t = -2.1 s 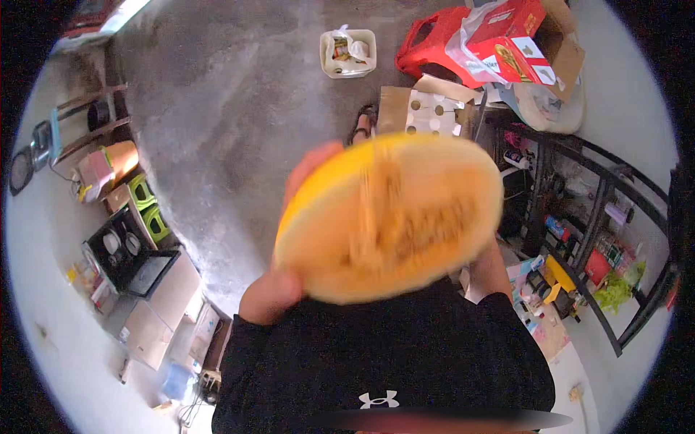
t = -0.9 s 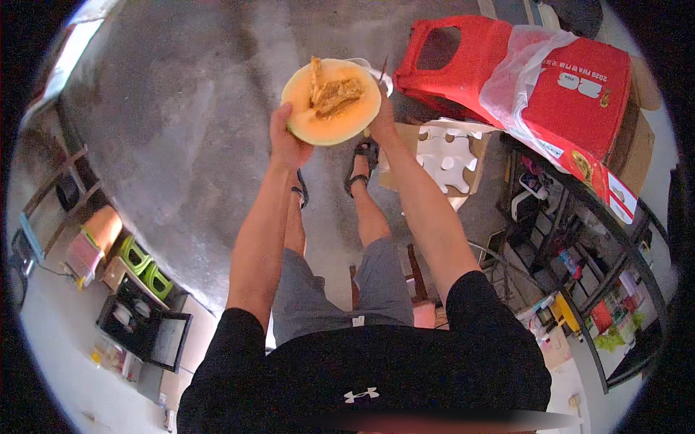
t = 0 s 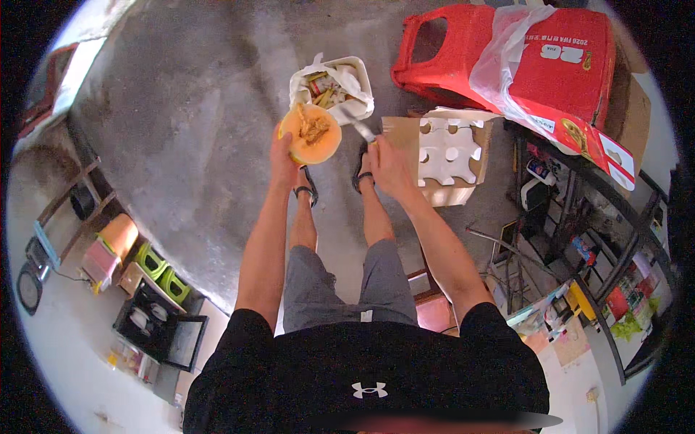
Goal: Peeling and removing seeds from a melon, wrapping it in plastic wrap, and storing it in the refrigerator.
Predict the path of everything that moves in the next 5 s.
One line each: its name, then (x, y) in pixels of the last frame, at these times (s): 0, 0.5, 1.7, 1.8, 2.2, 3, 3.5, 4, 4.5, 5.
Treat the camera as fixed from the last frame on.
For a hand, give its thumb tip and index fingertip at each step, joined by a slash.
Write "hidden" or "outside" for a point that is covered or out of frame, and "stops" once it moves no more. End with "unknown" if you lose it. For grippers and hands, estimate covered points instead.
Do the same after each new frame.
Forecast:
yellow melon half: (309, 133) (320, 126) (305, 120) (304, 121) (305, 122) (307, 122) (308, 121) (305, 125) (306, 119) (308, 120)
yellow-handled knife: (359, 128) (336, 142) (343, 123) (332, 130) (339, 125) (338, 121) (341, 121) (349, 121) (339, 116) (338, 117)
left hand: (287, 132)/(288, 118) (297, 123)/(298, 112) (289, 120)/(285, 106) (288, 120)/(284, 106) (288, 123)/(281, 108) (298, 122)/(284, 106) (296, 118)/(282, 105) (296, 121)/(282, 107) (297, 116)/(283, 103) (301, 118)/(286, 104)
right hand: (370, 146)/(376, 140) (353, 152)/(353, 147) (356, 131)/(360, 133) (348, 136)/(351, 139) (357, 135)/(357, 138) (353, 131)/(357, 132) (358, 134)/(361, 137) (362, 129)/(366, 132) (355, 127)/(357, 129) (349, 129)/(351, 132)

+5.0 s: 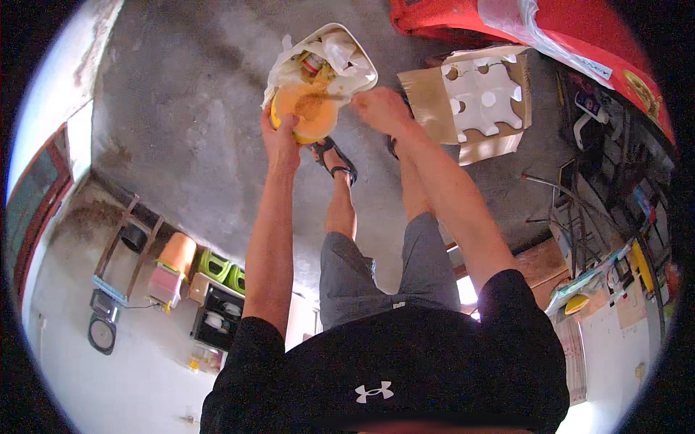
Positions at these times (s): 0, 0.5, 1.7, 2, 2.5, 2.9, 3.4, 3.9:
yellow-handled knife: (337, 98) (328, 103) (350, 87) (334, 95) (332, 97) (343, 93) (319, 102) (317, 128)
left hand: (293, 115)/(274, 103) (291, 115)/(274, 102) (292, 116)/(278, 101) (284, 121)/(270, 106) (279, 126)/(265, 110) (281, 126)/(268, 109) (277, 131)/(272, 104) (283, 141)/(267, 102)
right hand: (352, 108)/(357, 109) (348, 105)/(351, 104) (360, 92)/(363, 95) (349, 103)/(357, 103) (345, 104)/(354, 106) (355, 102)/(362, 104) (341, 102)/(352, 100) (341, 122)/(350, 120)

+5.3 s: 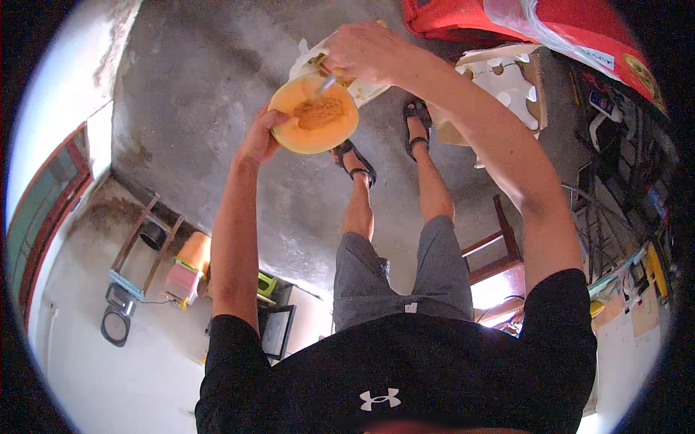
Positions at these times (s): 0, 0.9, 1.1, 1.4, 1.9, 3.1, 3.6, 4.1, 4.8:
yellow melon half: (314, 114) (299, 108) (293, 106) (295, 103) (301, 107) (302, 109) stops
yellow-handled knife: (327, 84) (333, 82) (318, 103) (328, 104) (336, 109) (348, 101) (339, 105) (331, 108) (341, 100)
left hand: (282, 116)/(293, 97) (265, 115)/(275, 88) (260, 119)/(269, 86) (265, 122)/(264, 75) (277, 120)/(271, 85) (292, 112)/(278, 89) (288, 112)/(280, 91) (287, 116)/(279, 94) (284, 117)/(276, 94)
right hand: (342, 69)/(340, 64) (347, 85)/(346, 77) (343, 112)/(351, 107) (351, 120)/(361, 120) (348, 119)/(358, 121) (363, 112)/(368, 113) (352, 115)/(357, 116) (350, 117)/(356, 117) (357, 112)/(362, 115)

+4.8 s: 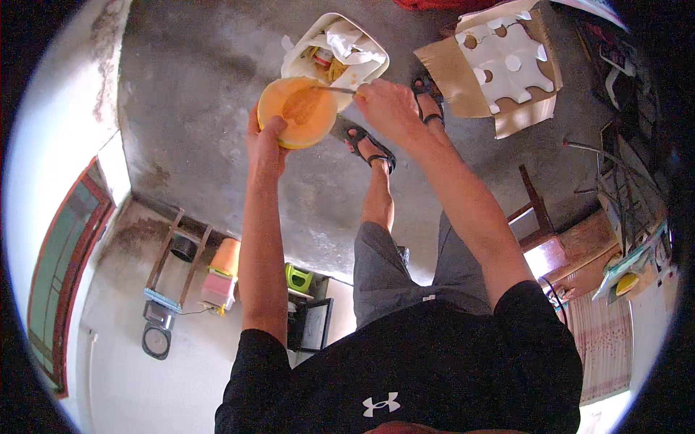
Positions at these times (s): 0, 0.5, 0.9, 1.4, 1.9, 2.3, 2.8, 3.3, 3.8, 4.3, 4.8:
yellow melon half: (296, 112) (295, 114) (294, 118) (290, 119) (288, 125) (292, 129) (281, 133) (289, 127) stops
yellow-handled knife: (339, 90) (346, 89) (353, 92) (339, 82) (360, 82) (310, 105) (338, 75) (328, 103) (308, 117) (319, 121) (322, 119)
left hand: (281, 119)/(269, 96) (279, 123)/(270, 101) (277, 130)/(268, 106) (272, 134)/(264, 108) (271, 142)/(260, 113) (276, 147)/(261, 112) (268, 153)/(252, 120) (274, 145)/(257, 115) (276, 149)/(260, 117) (274, 149)/(255, 117) (279, 156)/(252, 117)
right hand: (358, 100)/(365, 101) (360, 101)/(366, 103) (365, 101)/(374, 101) (354, 91)/(363, 94) (382, 95)/(376, 83) (340, 118)/(338, 111) (362, 90)/(367, 89) (352, 112)/(360, 113) (333, 125)/(339, 121) (345, 129)/(353, 127) (353, 140)/(363, 134)

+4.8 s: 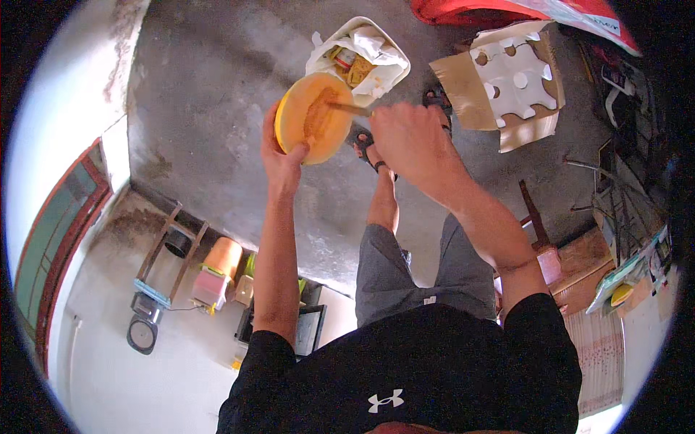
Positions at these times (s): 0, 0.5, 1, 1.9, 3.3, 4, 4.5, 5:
yellow-handled knife: (352, 110) (338, 137) (343, 124) (335, 135) (363, 103) (352, 109) (360, 102) (352, 109)
right hand: (380, 132)/(389, 128) (366, 146)/(378, 148) (364, 145)/(376, 144) (365, 145)/(375, 145) (388, 123)/(391, 118) (377, 124)/(385, 122) (382, 117)/(391, 120) (381, 125)/(384, 122)

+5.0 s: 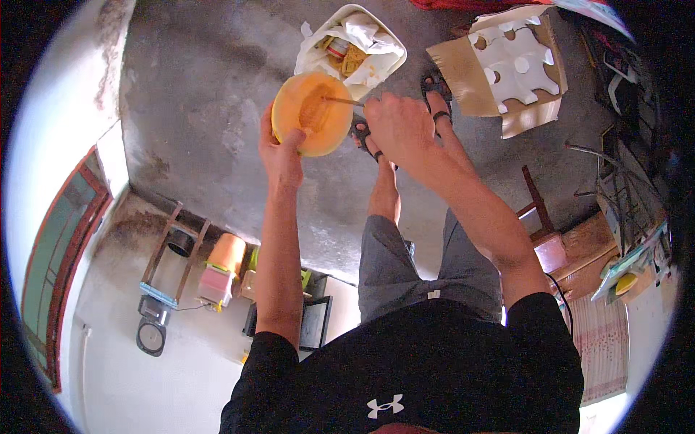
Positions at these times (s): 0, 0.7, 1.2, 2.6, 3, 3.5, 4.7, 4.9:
yellow melon half: (312, 114) (310, 114) (316, 111) (282, 166) (440, 279) (623, 288) (609, 261) (611, 263)
yellow-handled knife: (346, 102) (358, 84) (364, 86) (386, 84) (576, 240) (612, 302) (598, 277) (600, 277)
left hand: (299, 133)/(276, 101) (297, 131)/(277, 103) (305, 129)/(282, 103) (256, 211)/(260, 163) (328, 334)/(342, 215) (613, 314)/(637, 272) (616, 259)/(617, 245) (622, 260)/(621, 246)
right hand: (377, 118)/(381, 114) (380, 109)/(386, 106) (382, 116)/(386, 107) (403, 106)/(408, 92) (554, 267)/(540, 265) (599, 311)/(588, 308) (608, 275)/(609, 265) (608, 274)/(610, 266)

